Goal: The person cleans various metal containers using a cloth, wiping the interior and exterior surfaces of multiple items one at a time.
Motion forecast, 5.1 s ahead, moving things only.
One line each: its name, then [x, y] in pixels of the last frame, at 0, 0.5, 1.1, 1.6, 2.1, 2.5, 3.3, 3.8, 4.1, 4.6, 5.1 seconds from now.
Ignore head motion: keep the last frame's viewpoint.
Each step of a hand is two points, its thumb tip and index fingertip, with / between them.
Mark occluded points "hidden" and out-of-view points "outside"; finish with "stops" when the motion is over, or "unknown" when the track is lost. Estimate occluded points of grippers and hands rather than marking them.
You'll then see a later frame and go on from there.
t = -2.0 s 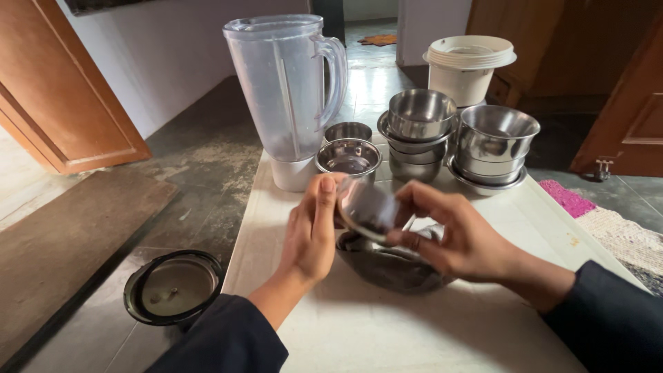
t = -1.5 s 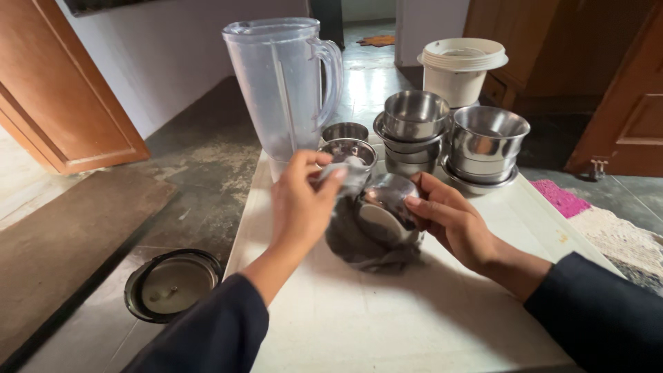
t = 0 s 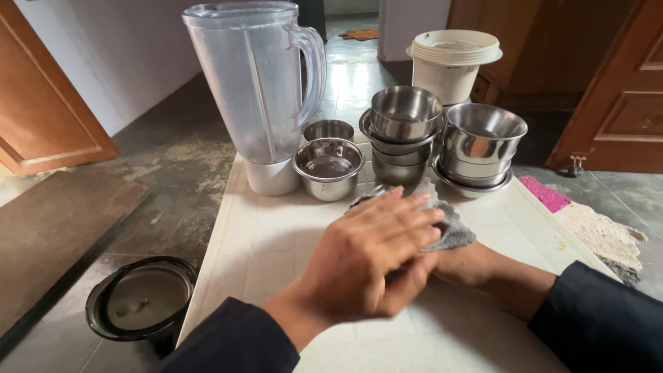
small steel bowl: hidden hidden [391, 227] [389, 216] [398, 222] [411, 223] [386, 213] [393, 182] [384, 179] [399, 171] [394, 180]
grey cloth: [435, 223] [430, 224] [379, 216] [363, 255] [371, 252] [405, 217] [362, 254] [372, 262] [365, 261] [371, 257] [382, 272]
left hand: [426, 249]/[426, 236] [403, 220]/[413, 207] [375, 181]/[386, 162] [359, 176]/[377, 170] [374, 187]/[384, 169] [397, 210]/[407, 178] [352, 181]/[370, 177] [335, 176]/[379, 175] [310, 153]/[381, 176] [342, 169]/[364, 220] [380, 232]/[377, 123]
right hand: [401, 260]/[381, 226] [398, 252]/[390, 228] [389, 264]/[372, 199] [387, 247]/[375, 224] [386, 253]/[384, 233] [402, 244]/[397, 216] [384, 250]/[389, 247] [396, 243]/[377, 214] [382, 240]/[367, 209] [392, 237]/[376, 206] [397, 241]/[376, 219]

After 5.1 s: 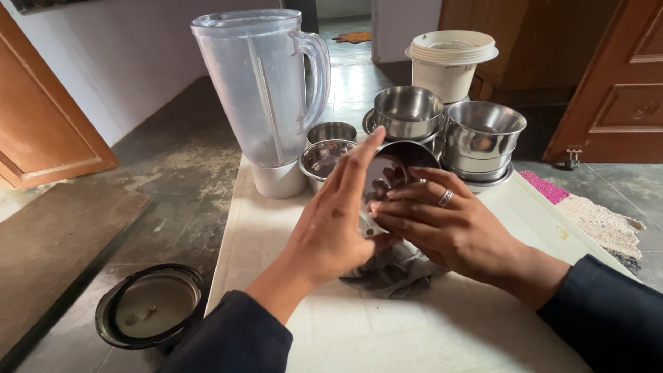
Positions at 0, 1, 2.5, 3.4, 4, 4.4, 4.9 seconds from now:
small steel bowl: [397, 181] [354, 202] [368, 218] [375, 223] [372, 224] [369, 217] [374, 217]
grey cloth: [388, 271] [377, 268] [389, 222] [379, 230] [376, 223] [373, 214] [379, 239]
left hand: [385, 232]/[380, 127] [370, 239]/[327, 162] [393, 260]/[354, 172] [394, 272]/[364, 184] [392, 271]/[354, 183] [393, 266]/[354, 181] [388, 265]/[360, 177]
right hand: [401, 240]/[381, 220] [412, 280]/[401, 259] [396, 236]/[380, 206] [400, 238]/[370, 229] [418, 249]/[380, 248] [399, 229]/[376, 206] [416, 243]/[377, 232]

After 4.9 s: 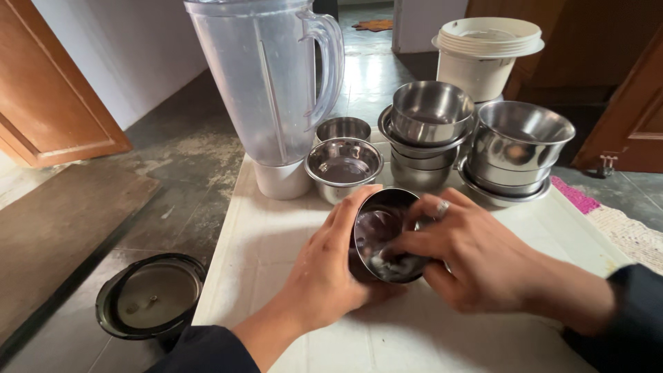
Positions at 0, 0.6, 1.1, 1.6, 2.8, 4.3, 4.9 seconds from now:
small steel bowl: [390, 234] [384, 230] [391, 235] [393, 237] [393, 236] [376, 224] [384, 228]
grey cloth: [394, 259] [385, 233] [403, 241] [402, 239] [400, 239] [394, 222] [382, 242]
left hand: [403, 292]/[376, 186] [399, 287]/[367, 186] [410, 294]/[370, 186] [408, 294]/[380, 190] [407, 292]/[381, 187] [385, 273]/[361, 170] [384, 283]/[375, 177]
right hand: [438, 268]/[392, 251] [390, 302]/[404, 234] [435, 246]/[400, 230] [432, 258]/[390, 249] [431, 253]/[375, 237] [421, 255]/[418, 233] [411, 290]/[395, 252]

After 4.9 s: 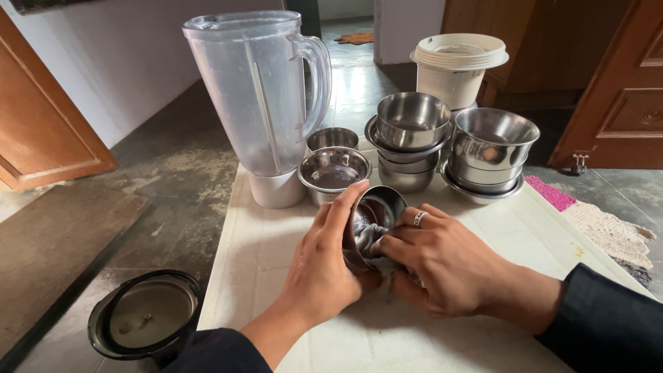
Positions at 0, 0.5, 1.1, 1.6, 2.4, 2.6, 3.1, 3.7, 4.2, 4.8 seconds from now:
small steel bowl: [374, 226] [367, 218] [346, 223] [346, 219] [370, 237] [374, 228] [358, 225] [364, 228] [361, 229] [371, 201]
grey cloth: [373, 240] [367, 209] [391, 261] [382, 262] [417, 233] [423, 197] [411, 238] [399, 237] [396, 235] [368, 229]
left hand: [377, 278]/[364, 180] [386, 263]/[351, 172] [354, 235]/[354, 202] [364, 224]/[344, 198] [353, 211]/[354, 233] [357, 209]/[340, 248] [334, 199]/[348, 226] [348, 206]/[335, 253] [355, 215]/[340, 250] [342, 217]/[364, 234]
right hand: [402, 283]/[386, 249] [407, 244]/[374, 216] [401, 260]/[383, 242] [396, 268]/[371, 241] [416, 222]/[391, 216] [429, 202]/[413, 171] [426, 227]/[410, 203] [416, 238]/[399, 201] [427, 229]/[402, 199] [386, 267]/[370, 211]

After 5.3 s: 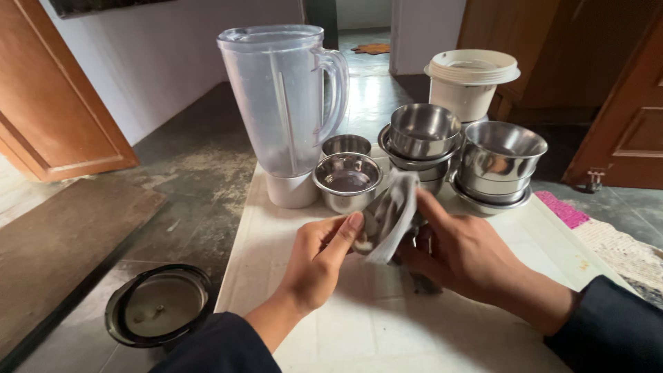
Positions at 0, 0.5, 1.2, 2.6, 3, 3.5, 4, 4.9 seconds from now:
small steel bowl: [375, 223] [363, 219] [382, 214] [391, 244] [375, 221] [363, 214] [407, 209] [421, 212]
grey cloth: [396, 220] [400, 224] [390, 280] [408, 293] [410, 270] [417, 269] [414, 265] [390, 193]
left hand: [354, 217]/[363, 246] [345, 208]/[342, 248] [376, 240]/[363, 239] [400, 274]/[364, 255] [397, 257]/[361, 250] [386, 254]/[368, 250] [420, 261]/[390, 240] [378, 181]/[368, 174]
right hand: [404, 253]/[406, 181] [397, 256]/[415, 184] [404, 275]/[388, 246] [426, 293]/[423, 260] [415, 267]/[407, 230] [419, 275]/[416, 225] [425, 274]/[419, 231] [422, 249]/[419, 200]

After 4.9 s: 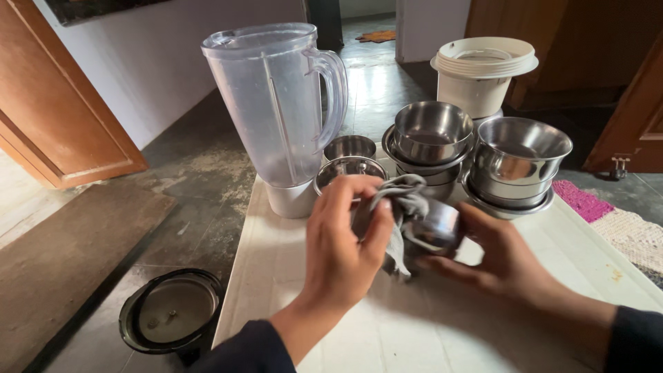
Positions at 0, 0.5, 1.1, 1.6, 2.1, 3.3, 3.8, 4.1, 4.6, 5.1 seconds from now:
small steel bowl: [433, 227] [443, 240] [452, 247] [420, 250] [441, 243] [441, 229] [407, 260] [406, 250] [408, 238] [431, 232]
grey cloth: [396, 216] [434, 224] [442, 223] [385, 280] [391, 288] [369, 286] [365, 307] stops
left hand: [382, 203]/[371, 197] [449, 234]/[442, 219] [451, 235]/[446, 209] [387, 190]/[394, 237] [382, 219]/[426, 246] [341, 183]/[386, 209] [338, 187]/[383, 200] [352, 194]/[391, 210] [358, 196]/[386, 211] [379, 220]/[374, 217]
right hand: [435, 269]/[430, 214] [426, 266]/[419, 233] [427, 273]/[421, 235] [424, 308]/[411, 261] [424, 323]/[415, 257] [428, 284]/[438, 259] [403, 334]/[415, 308] [394, 300]/[393, 285] [405, 280]/[426, 279] [433, 252]/[449, 274]

